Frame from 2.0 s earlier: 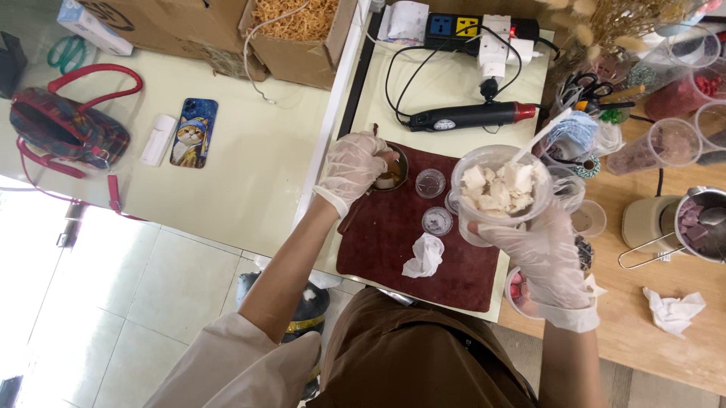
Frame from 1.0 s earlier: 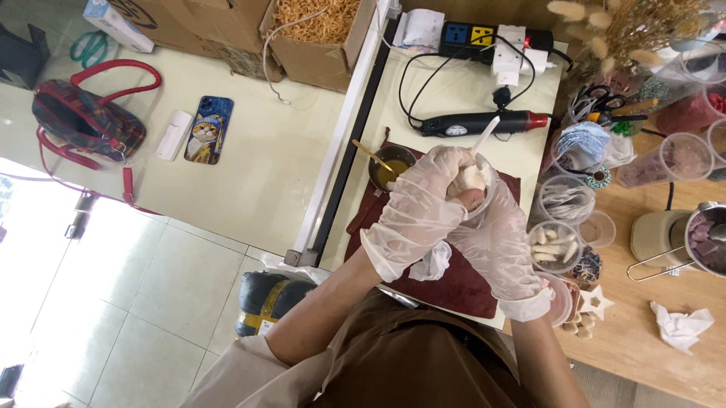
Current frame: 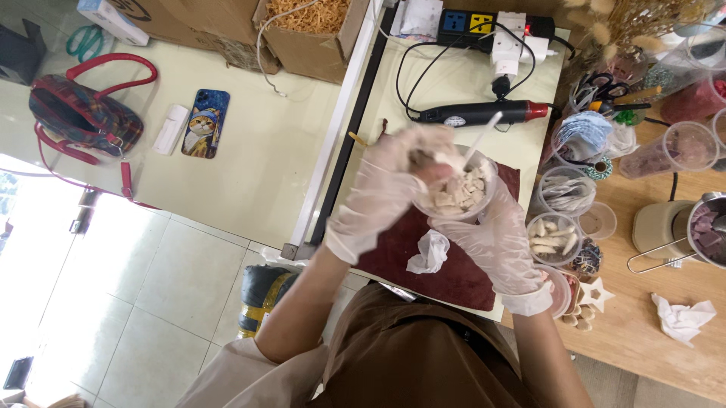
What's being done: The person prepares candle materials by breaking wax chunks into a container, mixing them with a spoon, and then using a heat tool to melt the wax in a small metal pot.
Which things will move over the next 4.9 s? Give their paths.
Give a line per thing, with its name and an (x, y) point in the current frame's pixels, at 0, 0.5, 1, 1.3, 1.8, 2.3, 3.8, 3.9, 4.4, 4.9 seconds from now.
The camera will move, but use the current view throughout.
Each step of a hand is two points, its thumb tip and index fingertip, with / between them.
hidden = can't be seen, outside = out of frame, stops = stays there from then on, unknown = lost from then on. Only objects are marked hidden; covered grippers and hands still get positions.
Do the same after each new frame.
clear plastic cup of white wax chunks: (458, 189) (540, 192) (512, 184) (492, 186) (442, 188) (403, 189) (417, 187) (420, 187) (436, 196) (433, 191)
long white plastic spoon: (481, 136) (587, 149) (550, 141) (515, 141) (464, 138) (420, 157) (517, 136) (517, 132) (492, 130) (471, 174)
left hand: (448, 173)/(455, 140) (397, 169)/(401, 154) (417, 151)/(431, 118) (488, 173)/(501, 115) (451, 252)/(408, 113) (442, 237)/(363, 125) (450, 213)/(383, 141) (452, 214)/(387, 144) (454, 227)/(408, 152) (457, 226)/(399, 145)
right hand: (427, 223)/(460, 166) (509, 222)/(549, 172) (502, 202)/(527, 164) (500, 174)/(492, 152) (441, 232)/(450, 152) (414, 166)/(399, 163) (581, 91)/(554, 106) (575, 80)/(560, 87) (532, 77)/(527, 88) (456, 172)/(465, 163)

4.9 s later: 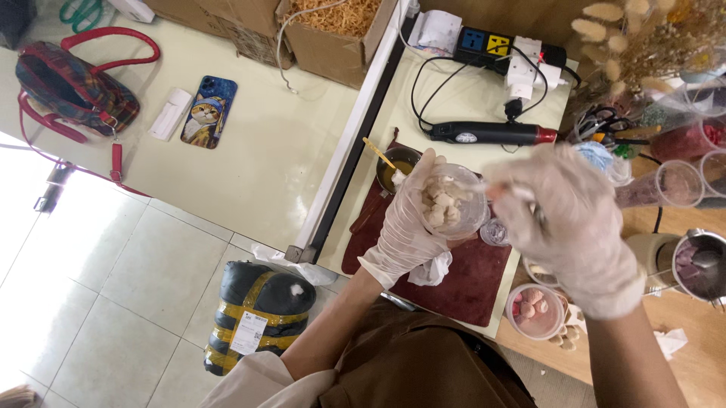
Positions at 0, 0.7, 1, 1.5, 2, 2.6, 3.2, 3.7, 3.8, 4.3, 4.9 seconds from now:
clear plastic cup of white wax chunks: (454, 202) (424, 196) (398, 178) (385, 173) (379, 183) (380, 182) (358, 175) (355, 178) (355, 178) (367, 186) (398, 189)
long white plastic spoon: (505, 189) (499, 182) (441, 203) (465, 177) (434, 167) (433, 169) (478, 155) (445, 188) (447, 186) (453, 176) (446, 168)
left hand: (472, 238)/(427, 153) (443, 235)/(402, 148) (418, 199)/(369, 127) (413, 209)/(358, 124) (401, 219)/(349, 134) (399, 218)/(357, 134) (388, 206)/(330, 133) (385, 206)/(326, 137) (386, 207)/(326, 138) (395, 218)/(341, 139) (412, 228)/(382, 133)
right hand: (491, 186)/(499, 178) (514, 179)/(504, 176) (423, 214)/(407, 186) (463, 176)/(450, 168) (447, 158)/(433, 165) (456, 158)/(441, 163) (509, 140)/(491, 150) (452, 196)/(444, 182) (458, 194)/(450, 182) (483, 171)/(468, 169) (462, 158)/(443, 164)

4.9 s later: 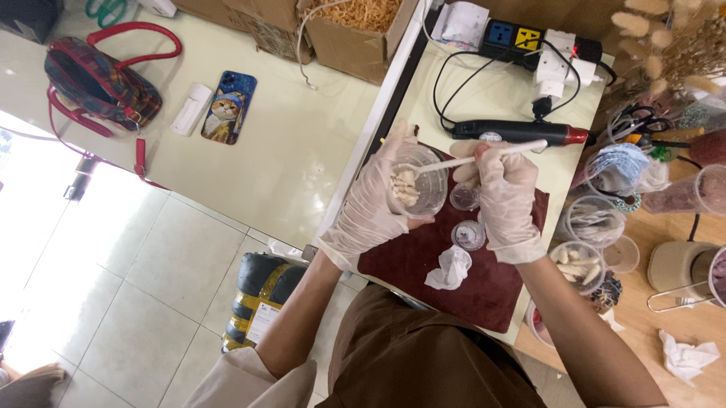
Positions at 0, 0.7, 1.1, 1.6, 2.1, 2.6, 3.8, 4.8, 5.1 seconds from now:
clear plastic cup of white wax chunks: (416, 182) (413, 184) (407, 182) (396, 181) (375, 178) (377, 179) (420, 184) (369, 185) (378, 183)
long white plastic spoon: (467, 160) (465, 173) (453, 171) (473, 160) (461, 180) (456, 185) (466, 174) (472, 172) (478, 161)
left hand: (431, 222)/(399, 123) (432, 224)/(392, 130) (426, 223)/(382, 130) (419, 217)/(367, 129) (404, 209)/(344, 132) (405, 212)/(346, 133) (442, 228)/(397, 133) (399, 215)/(333, 144) (407, 215)/(345, 141)
right hand: (485, 148)/(465, 156) (483, 159)/(459, 165) (477, 157)/(457, 166) (509, 145)/(492, 155) (476, 187)/(467, 176) (471, 193)/(462, 181) (482, 164)/(459, 169) (484, 175)/(472, 160) (492, 170)/(483, 153)

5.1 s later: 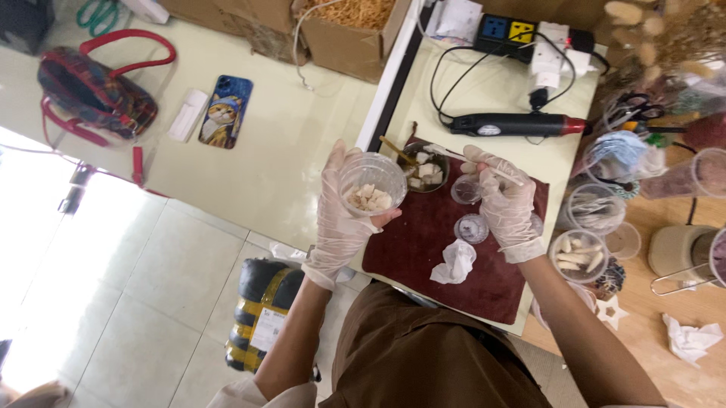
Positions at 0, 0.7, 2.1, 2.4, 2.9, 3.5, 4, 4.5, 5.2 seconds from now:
clear plastic cup of white wax chunks: (372, 186) (447, 194) (501, 26) (488, 36) stops
long white plastic spoon: (471, 161) (477, 175) outside outside stops
black heat gun with red nozzle: (516, 125) (516, 125) (516, 125) (547, 121) (536, 115) (576, 154) (593, 207) (630, 217) (616, 236)
left hand: (402, 217)/(339, 144) (476, 242)/(444, 137) (512, 68)/outside (543, 126)/(550, 87) (544, 115)/(559, 90) outside outside outside outside
right hand: (484, 169)/(475, 153) (495, 169)/(482, 167) (667, 218)/(636, 219) (692, 233)/(648, 240) outside/(698, 233) outside outside outside outside

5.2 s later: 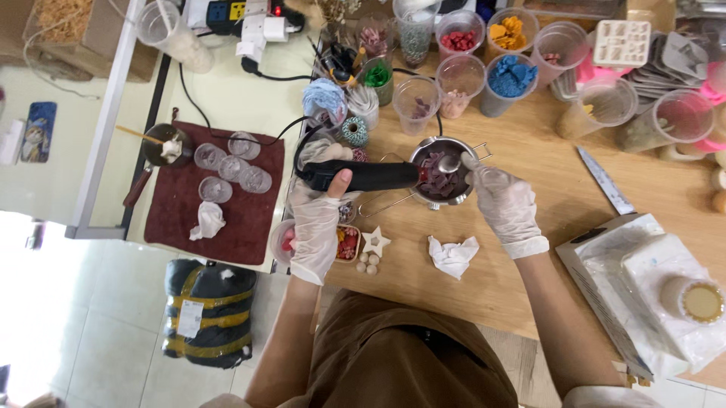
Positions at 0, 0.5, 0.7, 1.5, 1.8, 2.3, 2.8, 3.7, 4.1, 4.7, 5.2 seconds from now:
black heat gun with red nozzle: (363, 176) (363, 167) (363, 164) (350, 166) stops
metal spoon: (453, 163) (448, 174) (448, 162) (448, 168) (448, 163) (447, 161) (446, 173) (433, 173) (446, 163) (459, 151) (457, 191)
left hand: (350, 172)/(338, 153) (349, 162)/(343, 144) (346, 158)/(343, 139) (334, 162)/(329, 144) (331, 165)/(326, 146) (342, 159)/(334, 138) (341, 163)/(333, 142) (336, 164)/(329, 143) (334, 164)/(326, 141) (340, 166)/(331, 143) (341, 166)/(333, 144)
right hand: (480, 172)/(472, 160) (461, 176)/(469, 184) (459, 172)/(464, 176) (466, 170)/(468, 170) (468, 152)/(470, 159) (462, 171)/(460, 166) (466, 194)/(455, 179) (446, 162)/(451, 171) (457, 165)/(463, 167) (473, 181)/(465, 165) (472, 197)/(468, 197)

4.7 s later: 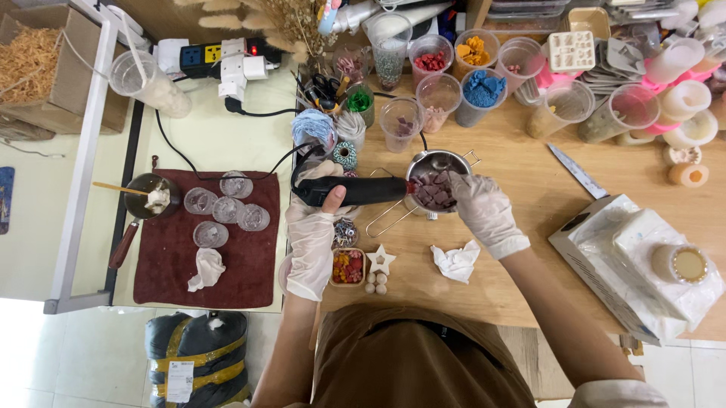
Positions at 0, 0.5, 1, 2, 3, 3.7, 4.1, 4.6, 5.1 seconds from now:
metal spoon: (444, 164) (447, 202) (434, 185) (428, 184) (439, 167) (431, 190) (437, 183) (438, 181) (449, 195)
left hand: (344, 191)/(331, 171) (345, 192)/(333, 171) (345, 194)/(333, 172) (333, 190)/(326, 169) (325, 190)/(313, 168) (333, 189)/(323, 167) (331, 189)/(321, 165) (336, 181)/(327, 162) (343, 181)/(326, 162)
right hand: (463, 191)/(453, 177) (464, 206)/(460, 207) (446, 191)/(453, 194) (445, 189)/(444, 185) (447, 138)/(450, 148) (438, 173)/(442, 175) (460, 182)/(457, 181) (465, 188)/(461, 185) (468, 200)/(457, 191)

